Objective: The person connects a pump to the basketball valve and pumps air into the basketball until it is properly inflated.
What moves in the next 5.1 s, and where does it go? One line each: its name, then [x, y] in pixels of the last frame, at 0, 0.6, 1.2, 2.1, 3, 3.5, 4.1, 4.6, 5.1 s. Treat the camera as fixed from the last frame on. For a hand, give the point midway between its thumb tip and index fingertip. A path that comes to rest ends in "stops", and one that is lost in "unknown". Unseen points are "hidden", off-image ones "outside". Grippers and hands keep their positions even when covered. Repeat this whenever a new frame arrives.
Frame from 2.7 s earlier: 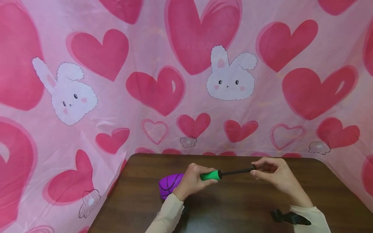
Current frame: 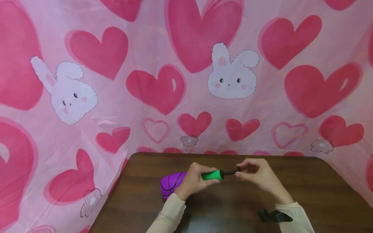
right hand: [237, 173] [255, 170] [244, 172] [227, 176] [247, 170] [253, 168] [244, 171] [228, 175] [227, 176]

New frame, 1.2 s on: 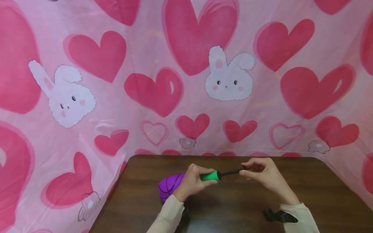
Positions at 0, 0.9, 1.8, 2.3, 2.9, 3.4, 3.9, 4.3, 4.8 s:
right hand: [242, 173] [225, 177] [245, 171] [251, 169] [242, 172] [226, 176] [225, 177] [231, 176] [251, 170]

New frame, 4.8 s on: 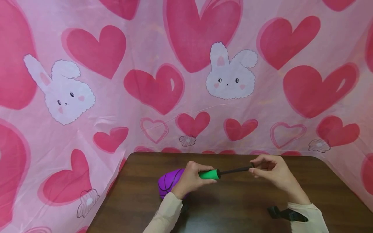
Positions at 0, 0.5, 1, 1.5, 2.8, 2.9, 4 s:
right hand: [251, 169] [251, 169] [235, 172] [225, 176] [250, 170] [251, 170] [234, 173]

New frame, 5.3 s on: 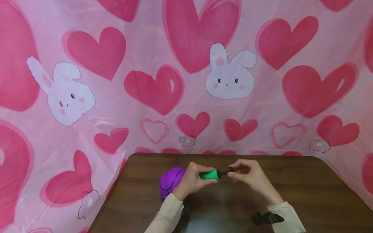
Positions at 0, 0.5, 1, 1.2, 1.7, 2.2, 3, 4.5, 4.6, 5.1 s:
right hand: [229, 174] [248, 169] [249, 168] [242, 170] [223, 174] [223, 173] [245, 167] [223, 174] stops

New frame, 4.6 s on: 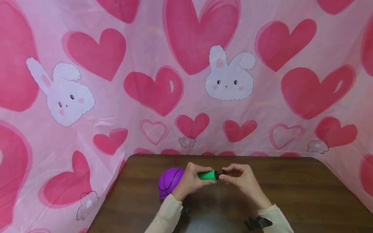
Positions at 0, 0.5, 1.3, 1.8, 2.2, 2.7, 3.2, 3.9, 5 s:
right hand: [222, 175] [222, 175] [245, 168] [246, 168] [236, 170] [221, 175] [221, 175] [234, 171] [238, 170]

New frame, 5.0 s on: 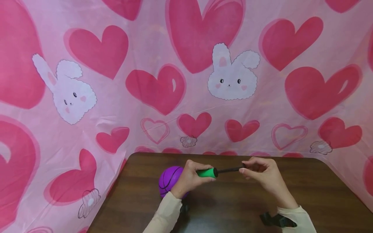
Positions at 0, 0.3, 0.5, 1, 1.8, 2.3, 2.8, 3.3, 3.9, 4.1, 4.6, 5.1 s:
right hand: [241, 170] [229, 172] [224, 175] [224, 175] [241, 169] [248, 166] [243, 167] [225, 173] [223, 175] [223, 174] [238, 170] [249, 167]

